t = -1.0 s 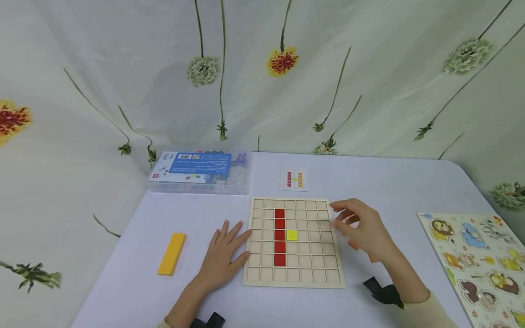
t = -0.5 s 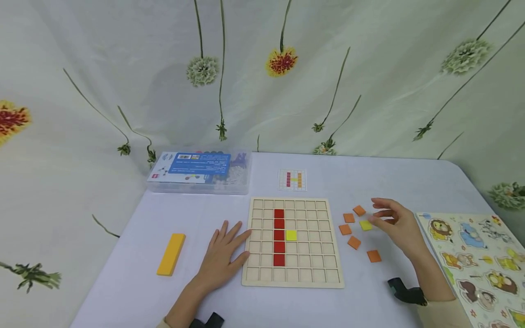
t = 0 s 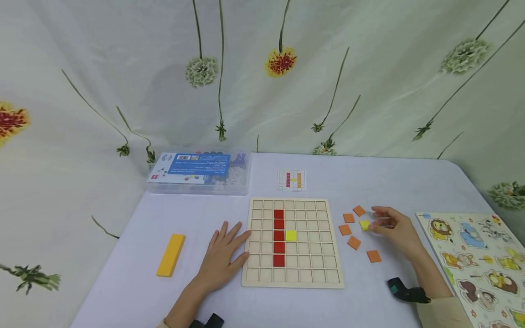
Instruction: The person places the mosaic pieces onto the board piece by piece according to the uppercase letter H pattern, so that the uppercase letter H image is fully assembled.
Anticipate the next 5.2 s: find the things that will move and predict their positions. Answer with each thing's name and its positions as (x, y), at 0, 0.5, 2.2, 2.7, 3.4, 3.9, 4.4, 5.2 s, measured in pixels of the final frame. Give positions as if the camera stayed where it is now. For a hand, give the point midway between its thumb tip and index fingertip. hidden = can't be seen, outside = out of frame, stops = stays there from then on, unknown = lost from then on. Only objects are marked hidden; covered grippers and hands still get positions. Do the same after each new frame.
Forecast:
yellow square tile: (365, 225) (365, 224) (330, 219) (307, 229) (302, 235) stops
right hand: (358, 215) (356, 223) (322, 219) (300, 229) (295, 236) (308, 230) (361, 227) (358, 251)

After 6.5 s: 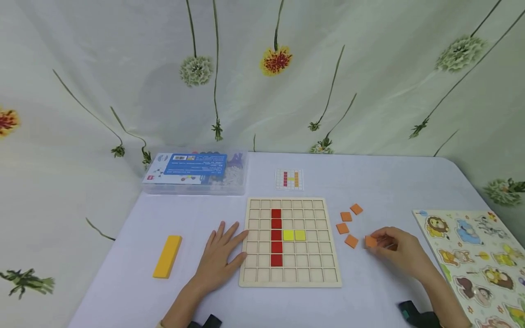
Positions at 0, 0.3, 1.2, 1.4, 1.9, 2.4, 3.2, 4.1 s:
orange square tile: (371, 241) (362, 221) (312, 211) (309, 212) stops
right hand: (360, 243) (353, 222) (303, 212) (300, 212) (302, 214) (323, 213) (345, 228) (341, 241)

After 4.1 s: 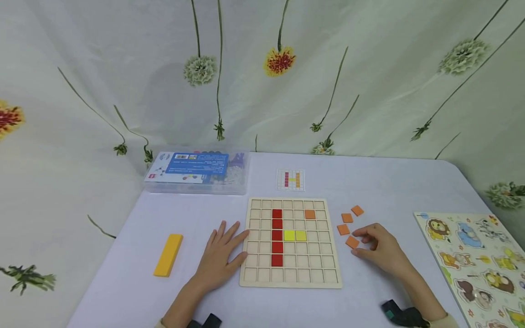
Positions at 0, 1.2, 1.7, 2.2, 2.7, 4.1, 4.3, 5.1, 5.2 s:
orange square tile: (353, 242) (355, 224) (325, 216) (314, 222) stops
right hand: (341, 242) (345, 224) (316, 218) (304, 222) (303, 225) (341, 224) (338, 226) (336, 230) (336, 230)

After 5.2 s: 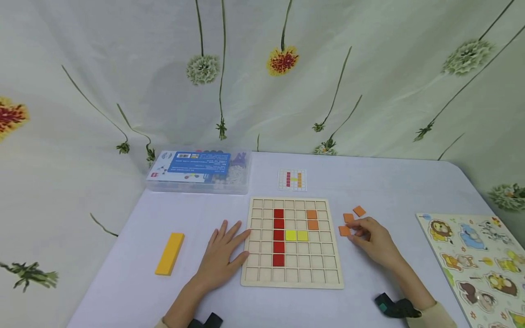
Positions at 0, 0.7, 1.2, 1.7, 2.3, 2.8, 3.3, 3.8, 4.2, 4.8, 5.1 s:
orange square tile: (345, 231) (350, 228) (343, 225) (322, 230) (315, 234) stops
right hand: (338, 231) (343, 229) (336, 224) (315, 231) (307, 235) (308, 235) (333, 212) (342, 214) (340, 216) stops

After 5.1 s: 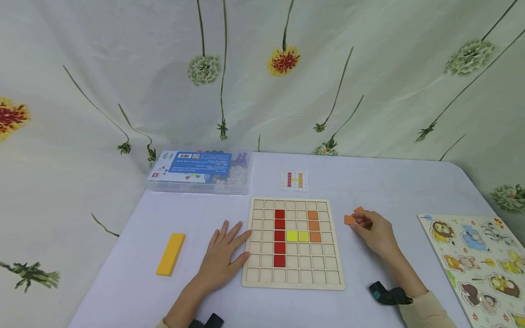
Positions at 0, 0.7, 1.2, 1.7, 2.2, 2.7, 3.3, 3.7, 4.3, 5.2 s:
orange square tile: (349, 220) (345, 222) (332, 234) (319, 246) stops
right hand: (343, 221) (340, 223) (325, 236) (312, 247) (309, 249) (322, 225) (354, 203) (352, 210) stops

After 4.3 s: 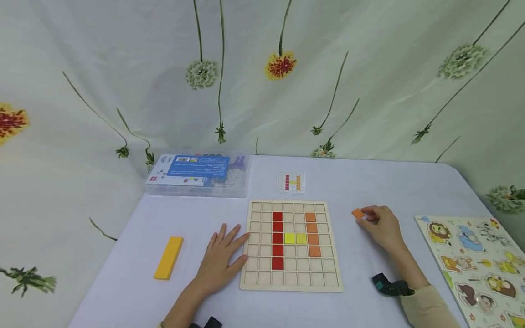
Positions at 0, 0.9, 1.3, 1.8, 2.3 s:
orange square tile: (358, 213) (361, 213) (352, 221) (332, 247) (318, 261)
right hand: (350, 215) (354, 213) (344, 222) (324, 246) (309, 260)

